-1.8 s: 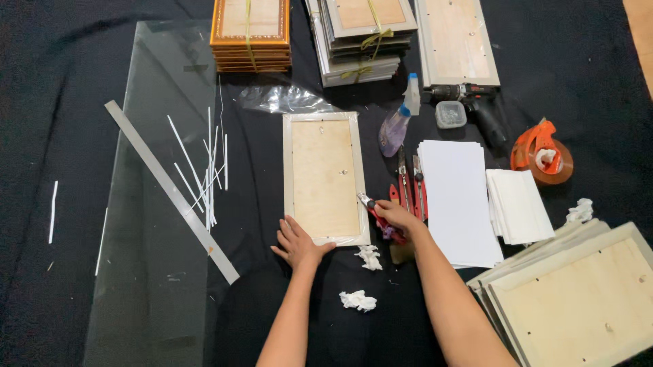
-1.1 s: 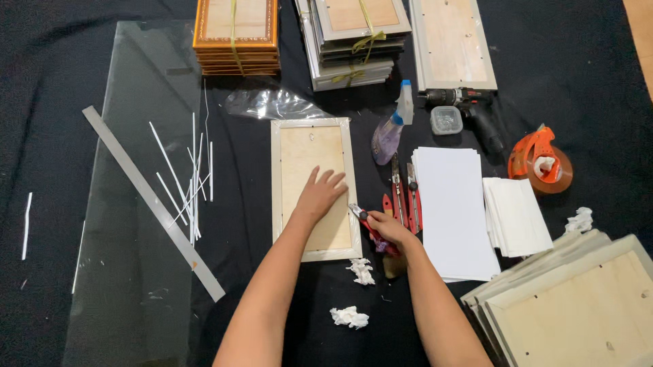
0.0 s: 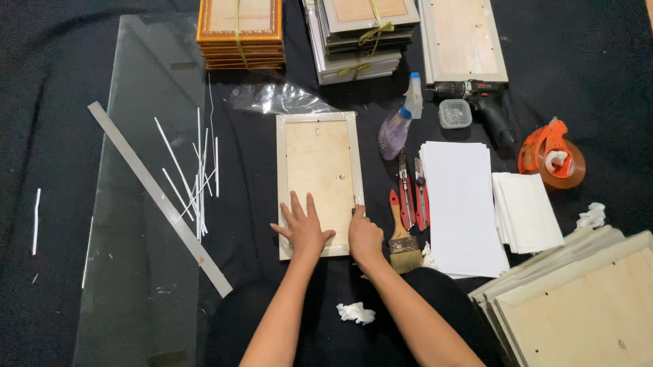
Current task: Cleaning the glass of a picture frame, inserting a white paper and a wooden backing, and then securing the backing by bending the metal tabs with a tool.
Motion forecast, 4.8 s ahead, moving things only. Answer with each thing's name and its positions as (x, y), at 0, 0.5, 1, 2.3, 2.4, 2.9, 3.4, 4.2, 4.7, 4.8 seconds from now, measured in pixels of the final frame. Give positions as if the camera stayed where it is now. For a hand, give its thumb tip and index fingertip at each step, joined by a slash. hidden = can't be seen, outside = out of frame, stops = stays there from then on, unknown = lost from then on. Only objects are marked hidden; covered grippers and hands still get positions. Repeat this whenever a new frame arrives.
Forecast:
red utility knife with purple tie: (358, 219) (359, 219) (375, 221) (362, 204) (359, 204) (355, 211) (363, 212) (368, 211) stops
left hand: (332, 235)/(308, 197) (332, 235)/(304, 200) (326, 228)/(307, 196) (286, 208)/(269, 191) (285, 209)/(270, 191) (288, 212)/(274, 196) (288, 213)/(274, 195) (332, 187)/(343, 178) (338, 173)/(345, 175) (337, 172)/(345, 175)
right hand: (361, 221)/(363, 211) (360, 222)/(362, 210) (367, 211)/(363, 207) (362, 210)/(364, 199) (358, 211)/(360, 200) (355, 218)/(361, 200) (361, 211)/(361, 199) (366, 206)/(364, 198) stops

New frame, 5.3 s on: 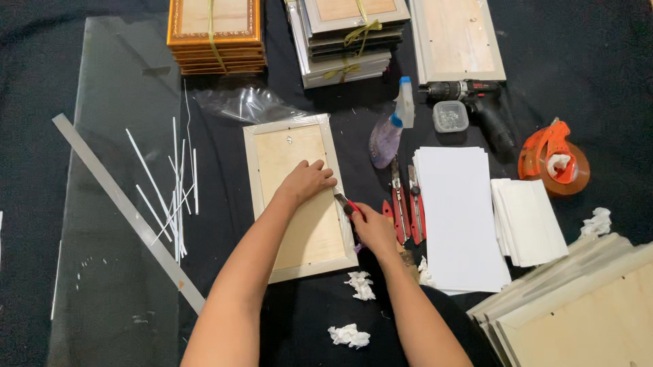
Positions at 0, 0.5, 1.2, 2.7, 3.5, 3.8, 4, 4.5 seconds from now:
left hand: (318, 182)/(326, 186) (321, 186)/(327, 188) (325, 189)/(332, 190) (327, 198)/(327, 187) stops
right hand: (353, 211)/(353, 204) (351, 210)/(352, 203) (360, 206)/(356, 203) (350, 220)/(355, 203) (362, 227)/(376, 231) (340, 206)/(353, 201) (343, 203)/(355, 202) (345, 200)/(359, 200)

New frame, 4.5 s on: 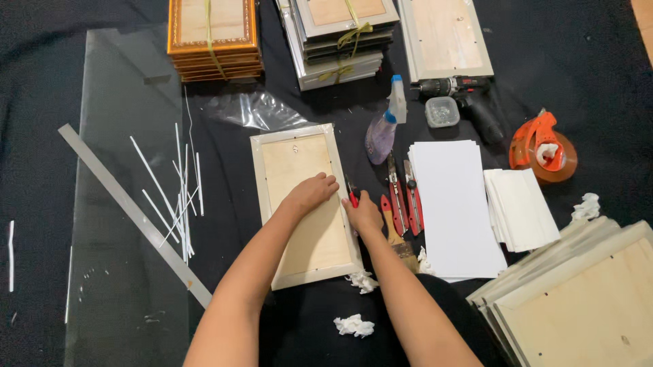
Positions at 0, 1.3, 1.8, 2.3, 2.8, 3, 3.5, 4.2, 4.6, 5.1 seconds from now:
red utility knife with purple tie: (353, 200) (343, 268) (352, 276) (352, 276) (364, 290) (364, 289) (350, 278) (355, 267) (368, 264) (369, 269)
left hand: (327, 200)/(331, 190) (339, 269)/(337, 232) (344, 274)/(337, 231) (344, 277)/(341, 221) (316, 253)/(342, 219) (315, 252)/(344, 220) (314, 251)/(343, 220) (310, 269)/(345, 221) (319, 243)/(348, 222) (320, 236)/(347, 223)
right hand: (345, 199)/(357, 199) (353, 259)/(360, 236) (354, 247)/(357, 229) (358, 246)/(360, 230) (362, 241)/(358, 226) (362, 240)/(358, 225) (352, 249)/(353, 227) (353, 230)/(364, 241) (357, 228)/(358, 238) (357, 229)/(357, 235)

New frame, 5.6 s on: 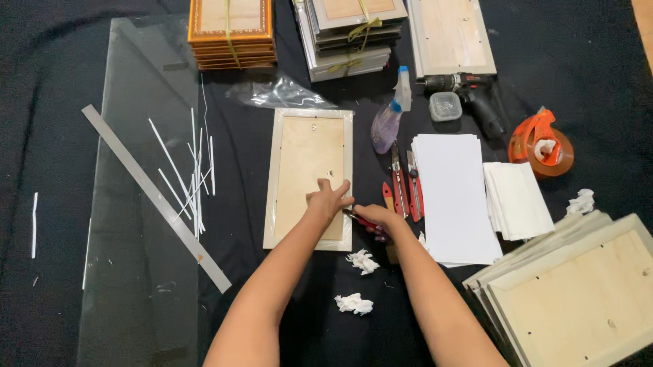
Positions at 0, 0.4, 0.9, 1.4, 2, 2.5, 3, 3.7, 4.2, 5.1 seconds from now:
wooden backing board: (310, 176) (312, 177) (311, 177) (308, 176) (302, 184) (304, 185) (303, 185) (301, 186) (310, 180) (309, 180)
red utility knife with purple tie: (369, 225) (381, 227) (388, 230) stops
left hand: (324, 205)/(347, 198) (328, 205)/(349, 198) (334, 203)/(349, 199) (344, 203)/(351, 197) (330, 231)/(346, 200) (327, 228)/(350, 201) (333, 227)/(348, 202) (346, 253)/(303, 224) (338, 249)/(287, 221) (340, 248)/(285, 221)
right hand: (354, 213)/(359, 226) (367, 211)/(377, 220) (342, 225)/(343, 211) (341, 215)/(343, 212) (353, 210)/(355, 208) (351, 214)/(359, 210) (351, 215)/(353, 213) (346, 209)/(346, 212) (339, 200)/(353, 209) (330, 202)/(353, 204)

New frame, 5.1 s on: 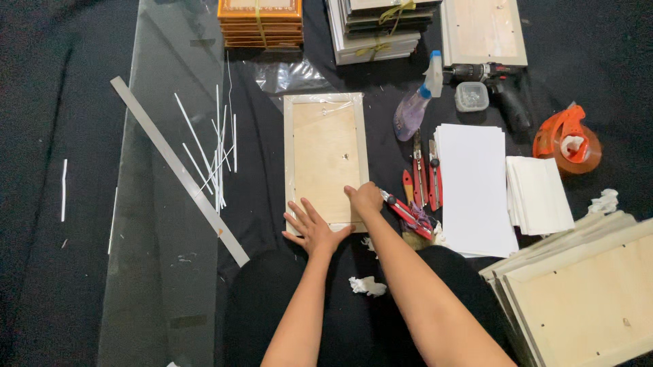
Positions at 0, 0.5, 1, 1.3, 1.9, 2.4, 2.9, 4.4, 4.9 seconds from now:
wooden backing board: (326, 162) (326, 161) (327, 161) (328, 161) (327, 160) (335, 114) (345, 69) (323, 159) (281, 110)
left hand: (354, 230)/(302, 200) (354, 230)/(300, 199) (343, 234)/(289, 210) (335, 232)/(282, 208) (312, 221)/(285, 199) (309, 223)/(283, 192) (311, 225)/(286, 191) (341, 190)/(350, 178) (262, 150)/(257, 130)
right hand: (346, 186)/(367, 189) (352, 195)/(359, 195) (350, 183)/(361, 189) (355, 184)/(358, 188) (353, 176)/(358, 182) (368, 103)/(367, 116) (377, 60)/(385, 60) (375, 160)/(369, 166) (357, 194)/(363, 170)

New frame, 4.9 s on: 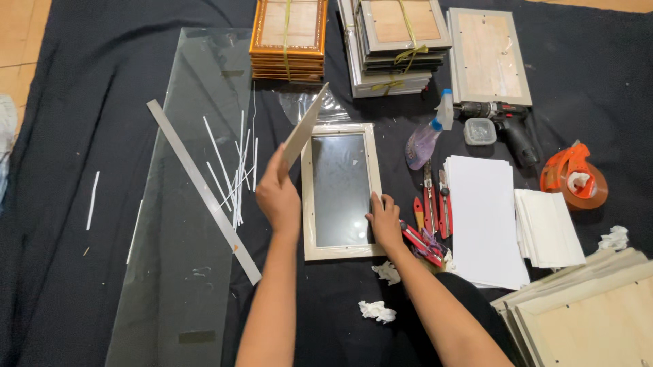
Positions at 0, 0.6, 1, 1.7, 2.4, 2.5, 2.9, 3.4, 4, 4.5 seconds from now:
wooden backing board: (303, 133) (261, 189) stops
red utility knife with purple tie: (419, 243) (419, 243) (419, 243) (419, 243) (410, 231) (416, 226) (404, 215) stops
paintbrush with red-tipped handle: (420, 221) (420, 221) (420, 221) (420, 221) (420, 221) (420, 221) (420, 221) (419, 232) (326, 222) (350, 218)
left hand: (284, 167)/(282, 149) (268, 243)/(283, 224) (299, 227)/(291, 220) (328, 258)/(303, 224) (318, 227)/(300, 220) (311, 225)/(297, 220) (315, 224)/(301, 220) (312, 233)/(301, 219) (295, 221)/(292, 213) (284, 219)/(280, 211)
right hand: (367, 216)/(374, 193) (366, 216)/(378, 195) (375, 216)/(382, 193) (375, 221)/(383, 204) (409, 244)/(422, 232) (419, 235)/(427, 227) (418, 209)/(424, 211) (411, 220)/(424, 214) (332, 227)/(332, 224) (363, 217)/(368, 214)

